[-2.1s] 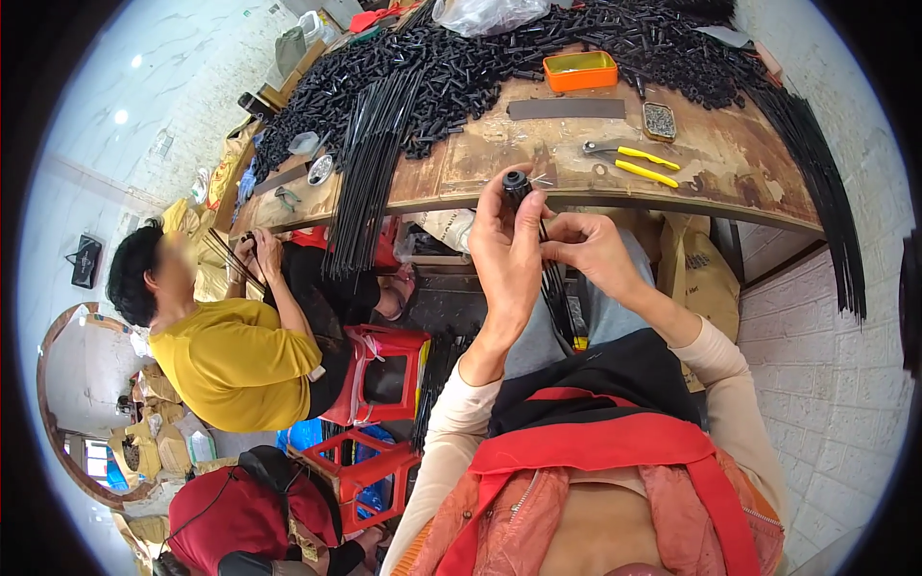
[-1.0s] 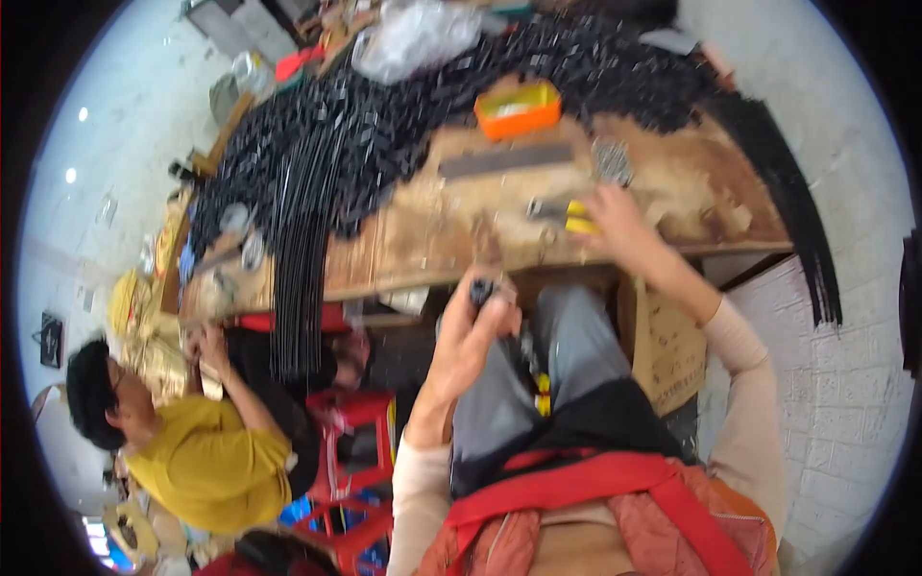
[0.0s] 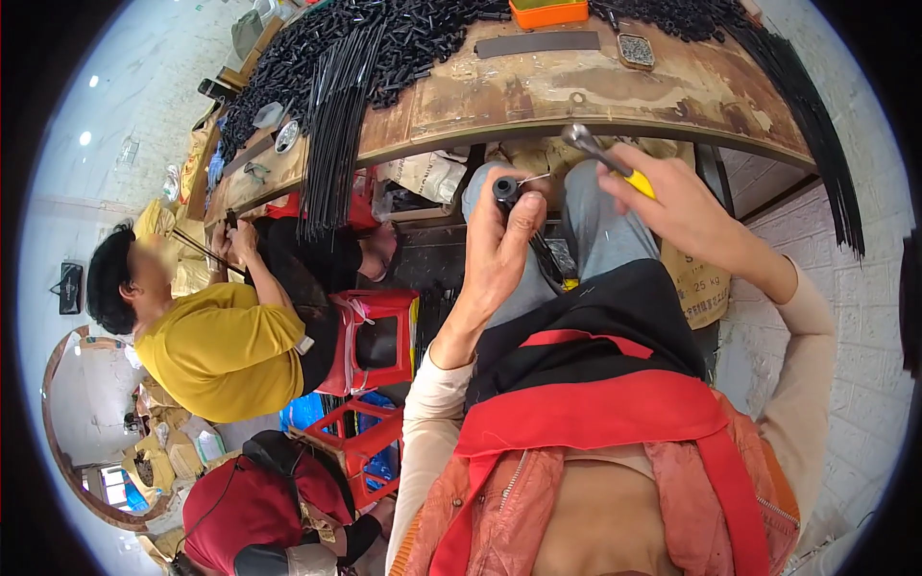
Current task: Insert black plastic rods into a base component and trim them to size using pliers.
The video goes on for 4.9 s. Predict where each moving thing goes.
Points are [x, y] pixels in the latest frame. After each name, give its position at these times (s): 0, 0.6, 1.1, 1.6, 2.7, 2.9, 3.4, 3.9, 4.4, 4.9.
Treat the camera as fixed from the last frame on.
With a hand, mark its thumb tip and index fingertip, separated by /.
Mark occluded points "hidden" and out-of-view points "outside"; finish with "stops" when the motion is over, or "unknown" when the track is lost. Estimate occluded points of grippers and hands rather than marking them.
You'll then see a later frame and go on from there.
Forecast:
black rod assembly with round hub: [524, 219] [550, 221] [560, 228] [551, 216] [542, 215] [539, 220] [534, 218] [503, 199] [544, 164] [558, 172]
yellow-handled pliers: [612, 161] [614, 201] [631, 212] [622, 201] [604, 230] [601, 233] [588, 245] [602, 194] [617, 47] [652, 22]
left hand: [542, 195]/[539, 179] [577, 218]/[574, 172] [588, 243]/[594, 194] [576, 227]/[584, 188] [500, 154]/[553, 197] [496, 158]/[548, 205] [498, 155]/[549, 204] [429, 150]/[496, 145] [542, 151]/[553, 164] [556, 158]/[573, 169]
right hand: [611, 192]/[598, 168] [641, 205]/[612, 174] [652, 248]/[639, 199] [652, 236]/[640, 189] [610, 242]/[615, 257] [603, 251]/[613, 266] [592, 244]/[595, 286] [602, 216]/[599, 205] [646, 60]/[637, 50] [636, 36]/[641, 42]

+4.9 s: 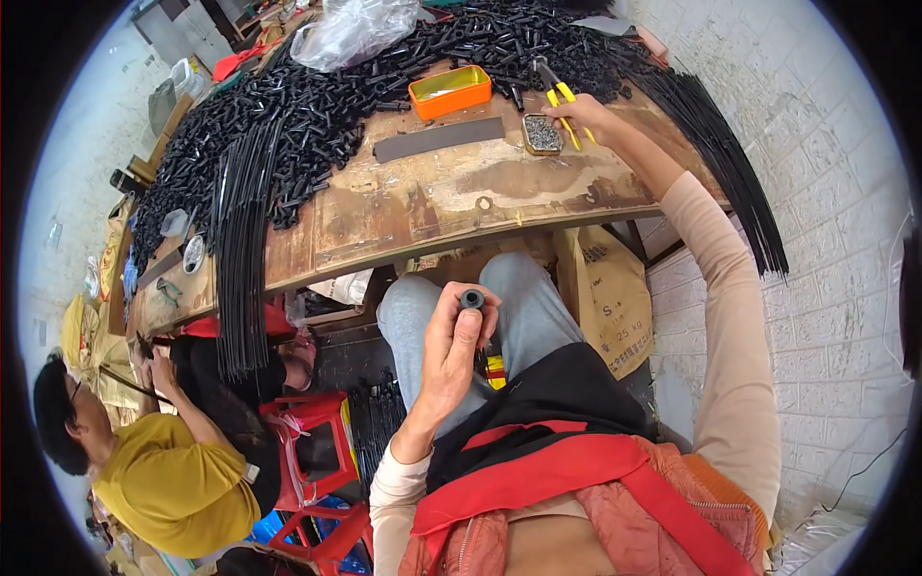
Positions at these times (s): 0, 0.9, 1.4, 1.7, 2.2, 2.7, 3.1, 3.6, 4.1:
black rod assembly with round hub: [475, 317] [487, 351] [489, 350] [486, 354] [480, 357] [477, 356] [476, 352] [469, 339] [474, 352]
yellow-handled pliers: [559, 98] [569, 274] [571, 280] [568, 278] [571, 275] [569, 302] [567, 290] [543, 330] [555, 344]
left hand: [472, 309]/[489, 305] [467, 340]/[504, 293] [484, 346]/[506, 291] [479, 349]/[506, 297] [474, 349]/[496, 294] [476, 350]/[495, 297] [467, 346]/[493, 289] [456, 333]/[487, 316] [461, 347]/[493, 330]
right hand: [541, 112]/[546, 117] [521, 328]/[515, 316] [526, 323]/[521, 309] [521, 322]/[517, 309] [511, 333]/[509, 310] [513, 323]/[512, 310] [506, 326]/[505, 307] [553, 356]/[547, 342] [560, 362]/[559, 357]

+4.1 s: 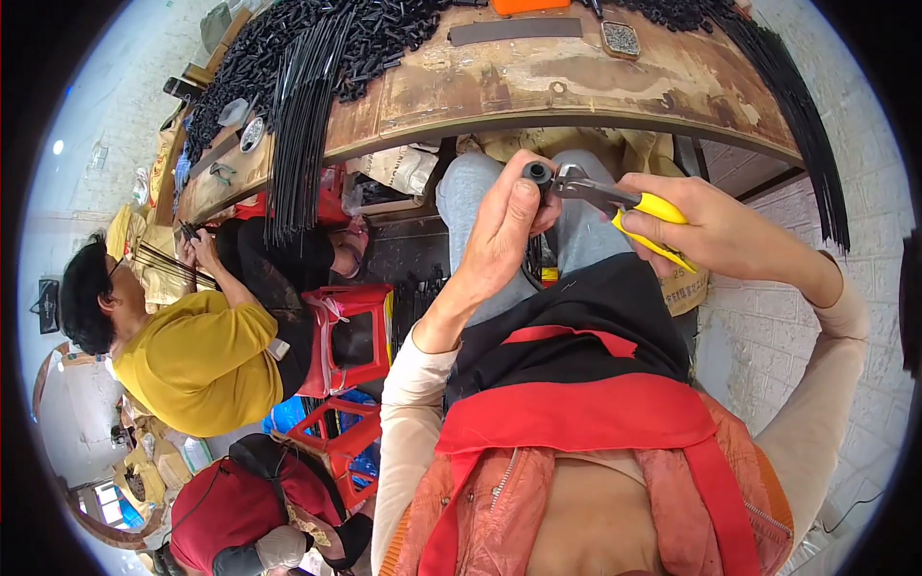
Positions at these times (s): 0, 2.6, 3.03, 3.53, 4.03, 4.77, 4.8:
yellow-handled pliers: [622, 209] [713, 84] stops
bundle of thin black rods: hidden hidden [826, 142] [811, 88] outside [502, 47] [507, 63]
left hand: [525, 181]/[559, 184] [432, 232]/[429, 216] [447, 222]/[443, 220] [443, 239]/[441, 222] [587, 85]/[595, 74] [510, 149]/[545, 136] [503, 148]/[545, 133]
right hand: [626, 223]/[624, 227] [804, 113]/[804, 113] [817, 108]/[817, 111] [800, 69]/[808, 86] unknown

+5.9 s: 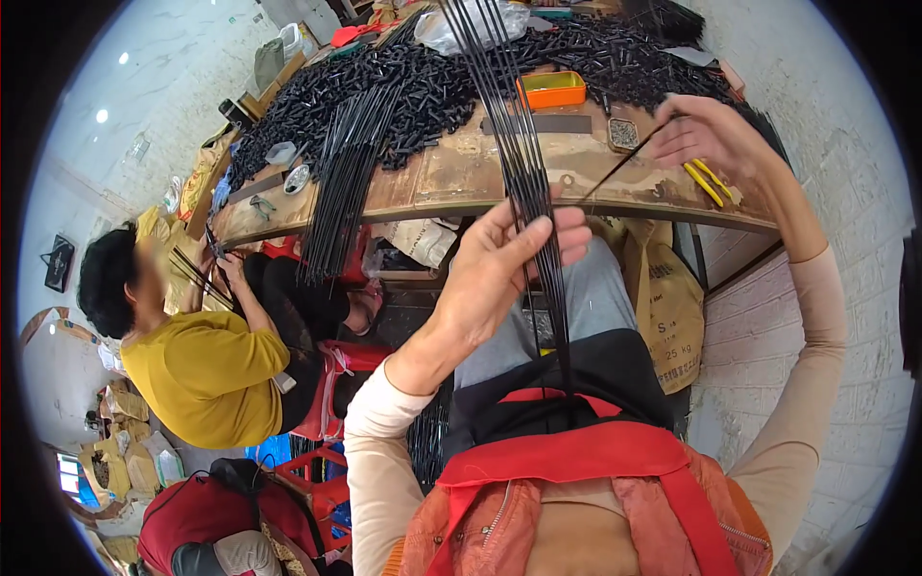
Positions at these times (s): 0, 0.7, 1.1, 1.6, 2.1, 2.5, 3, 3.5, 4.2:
bundle of thin black rods: [530, 194] [557, 164] [539, 183] [526, 157] [523, 185] [538, 162] [539, 133] [534, 134] hidden
thin silver wire: hidden hidden hidden hidden hidden hidden hidden [540, 73] [537, 108]
left hand: [549, 216]/[562, 195] [563, 182]/[580, 176] [526, 172]/[562, 173] [476, 128]/[542, 133] [491, 97]/[499, 96] [524, 139]/[531, 129] [547, 167]/[553, 139] [536, 139]/[532, 111] unknown
right hand: [675, 106]/[656, 126] [585, 54]/[537, 64] [533, 77]/[493, 107] [504, 107]/[486, 107] [518, 190]/[511, 188] [529, 208]/[518, 201] [558, 83]/[554, 80] [555, 78]/[550, 73] [583, 126]/[540, 101]

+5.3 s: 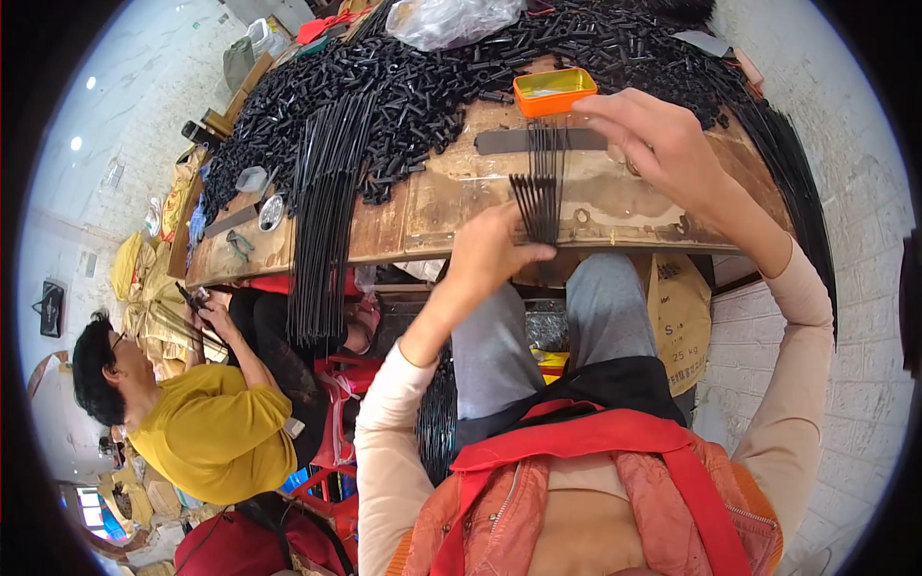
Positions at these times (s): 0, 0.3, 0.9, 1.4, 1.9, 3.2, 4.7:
bundle of thin black rods: [542, 216] [544, 207] [546, 215] [547, 215] [547, 215] [544, 258] [546, 259]
thin silver wire: [536, 183] [513, 204] [520, 305] [522, 300] [523, 301] [494, 419] [529, 407]
left hand: [554, 255]/[548, 214] [556, 263]/[569, 210] [533, 240]/[574, 209] [534, 238]/[573, 208] [535, 239]/[572, 208] [534, 250]/[572, 218] [539, 251]/[573, 214]
right hand: [603, 137]/[585, 112] [589, 118]/[588, 113] [567, 88]/[563, 87] [580, 136]/[565, 126] [562, 127]/[553, 117] [567, 96]/[563, 92] [568, 131]/[560, 123]

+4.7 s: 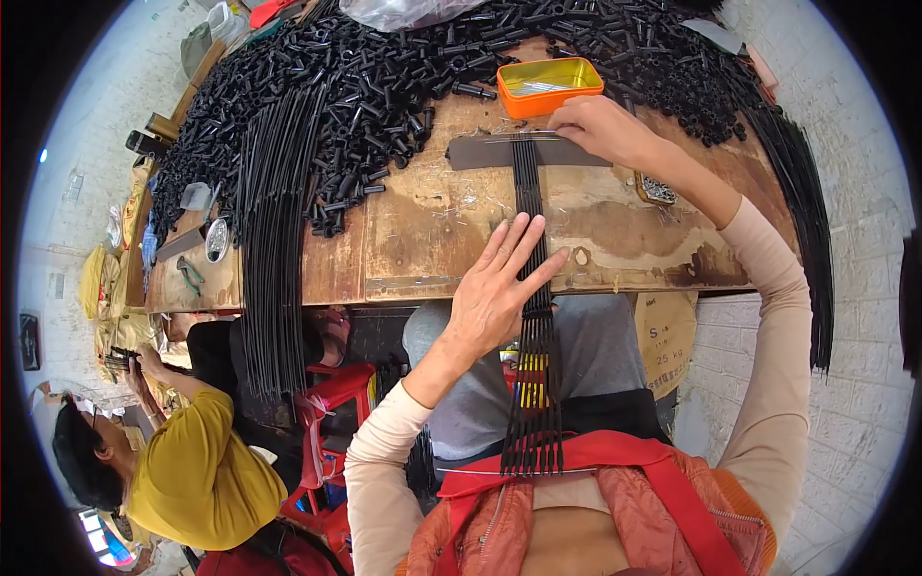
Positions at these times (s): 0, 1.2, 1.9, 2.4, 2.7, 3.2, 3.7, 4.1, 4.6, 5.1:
bundle of thin black rods: [534, 302] [613, 245] [694, 374] [561, 327] [549, 326] [537, 323] [533, 319] [541, 325] [527, 353] [548, 437]
thin silver wire: [521, 141] hidden hidden hidden [553, 280] [534, 309] [527, 304] [537, 308] [532, 337] [524, 370]
thin silver wire: [524, 134] hidden hidden hidden [553, 274] [534, 301] [525, 297] [537, 301] [532, 329] [526, 362]
short black plastic tube: hidden hidden hidden hidden hidden hidden [380, 101] [417, 149] [487, 249] [405, 351]
left hand: [526, 290]/[569, 249] [618, 314]/[612, 325] [577, 365]/[650, 339] [561, 396]/[549, 386] [537, 411]/[543, 393] [461, 107]/[462, 101] [388, 102]/[379, 100] [430, 110]/[406, 102] [543, 272]/[533, 229] [443, 337]/[453, 326]

